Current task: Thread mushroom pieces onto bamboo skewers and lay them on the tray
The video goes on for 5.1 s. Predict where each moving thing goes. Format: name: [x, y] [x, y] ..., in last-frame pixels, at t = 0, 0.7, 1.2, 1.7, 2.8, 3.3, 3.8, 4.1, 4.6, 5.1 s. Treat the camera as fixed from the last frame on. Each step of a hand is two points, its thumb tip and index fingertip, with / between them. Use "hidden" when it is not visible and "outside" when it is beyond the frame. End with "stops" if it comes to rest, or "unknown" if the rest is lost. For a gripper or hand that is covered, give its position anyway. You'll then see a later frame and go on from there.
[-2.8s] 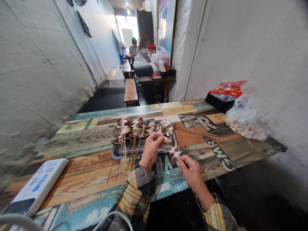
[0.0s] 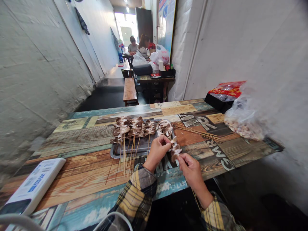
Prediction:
bamboo skewer with mushrooms: [177, 157] [177, 158] [186, 153] [183, 153] [176, 156] stops
oyster mushroom piece: [173, 141] [175, 144] [186, 142] [182, 142] hidden hidden hidden hidden hidden hidden
oyster mushroom piece: hidden hidden hidden hidden [166, 137] [168, 140] [170, 138] [171, 139] [176, 141] [177, 143]
left hand: [173, 145]/[170, 145] [175, 143]/[174, 147] [163, 133]/[165, 135] [170, 141]/[170, 144] [169, 136]/[167, 136] [170, 138]/[167, 138] [171, 139]/[169, 139] [172, 140]/[171, 141] [173, 138]/[175, 138] [176, 141]/[174, 146]
right hand: [178, 157]/[177, 162] [179, 158]/[176, 164] [187, 154]/[185, 158] [185, 155]/[182, 159] [177, 158]/[175, 162] stops

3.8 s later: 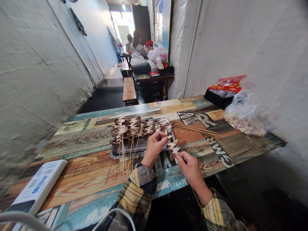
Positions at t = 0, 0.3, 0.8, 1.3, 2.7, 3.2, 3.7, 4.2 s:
oyster mushroom piece: [168, 137] [170, 138] [174, 140] [175, 142] [178, 140] hidden hidden hidden
oyster mushroom piece: hidden hidden hidden hidden [159, 134] [162, 136] [165, 134] [165, 137]
left hand: [169, 138]/[167, 138] [170, 139]/[169, 140] [170, 137]/[173, 137] [174, 140]/[172, 145] [163, 136]/[162, 138] [162, 133]/[161, 134] [164, 135]/[162, 133] [165, 135]/[165, 134]

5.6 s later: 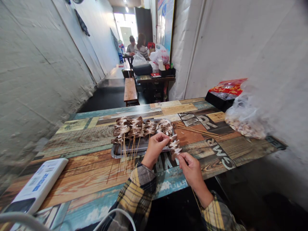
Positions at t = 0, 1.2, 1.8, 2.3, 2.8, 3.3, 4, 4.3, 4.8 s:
bamboo skewer with mushrooms: [177, 154] [174, 155] [177, 154] [177, 154] [178, 152] [185, 150] [180, 151] [175, 154] [173, 156]
oyster mushroom piece: [173, 137] [171, 138] [174, 139] [175, 139] [177, 140] [185, 138] hidden hidden hidden
left hand: [171, 139]/[170, 141] [171, 137]/[171, 140] [175, 139]/[175, 143] [176, 140]/[176, 144] [176, 140]/[177, 142] [163, 139]/[166, 140] [165, 136]/[163, 134] [165, 136]/[165, 135] [162, 135]/[161, 133]
right hand: [179, 156]/[177, 162] [177, 157]/[174, 160] [179, 157]/[176, 159] [180, 157]/[176, 158] [180, 156]/[176, 156] [186, 153]/[183, 156] [182, 156]/[177, 158] [179, 158]/[175, 162] [177, 160]/[173, 164]

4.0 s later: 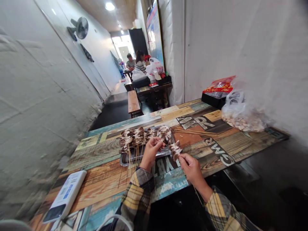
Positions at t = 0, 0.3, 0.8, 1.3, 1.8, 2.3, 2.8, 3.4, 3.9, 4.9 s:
bamboo skewer with mushrooms: [178, 153] [174, 157] stops
oyster mushroom piece: [161, 143] [164, 142] [160, 143] [162, 143] [159, 142] [159, 141] [161, 141] [163, 145] [168, 148] hidden
left hand: [163, 142]/[162, 140] [163, 142]/[163, 141] [160, 141]/[159, 139] [161, 142]/[161, 142] [161, 143]/[159, 139] [163, 144]/[159, 138] [164, 144]/[160, 138] [163, 143]/[164, 147] [168, 148]/[167, 151] [161, 142]/[164, 142]
right hand: [179, 157]/[176, 160] [177, 160]/[174, 164] [175, 162]/[173, 166] [176, 161]/[174, 164] [175, 162]/[172, 165] [175, 161]/[172, 165] [175, 161]/[173, 164] [175, 162]/[173, 164] stops

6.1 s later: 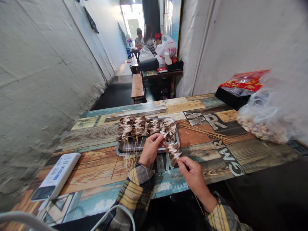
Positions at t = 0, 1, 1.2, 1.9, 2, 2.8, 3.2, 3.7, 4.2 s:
bamboo skewer with mushrooms: [176, 155] [176, 155] [175, 155] [175, 154] [175, 154] [177, 154] [176, 154] [182, 150] [182, 150]
oyster mushroom piece: [165, 136] [167, 138] [168, 137] [168, 138] [169, 138] [172, 138] [173, 141] [181, 137] [182, 137]
left hand: [164, 136]/[165, 138] [166, 137]/[166, 138] [167, 138]/[167, 139] [167, 138]/[166, 141] [167, 139]/[167, 141] [166, 136]/[171, 140] [172, 142]/[171, 145] [161, 134]/[164, 132] [162, 135]/[164, 137]
right hand: [179, 161]/[176, 165] [179, 161]/[175, 164] [179, 162]/[176, 165] [178, 162]/[175, 165] [178, 161]/[175, 164] [179, 161]/[177, 164] [179, 161]/[176, 164] [183, 158]/[180, 160] [184, 158]/[182, 160]

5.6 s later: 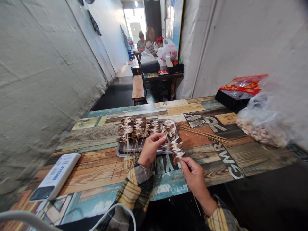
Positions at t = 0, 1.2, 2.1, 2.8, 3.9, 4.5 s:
left hand: [166, 139]/[165, 136] [168, 141]/[168, 136] [165, 138]/[164, 133] [167, 139]/[167, 137] [168, 140]/[167, 139] [169, 141]/[168, 142]

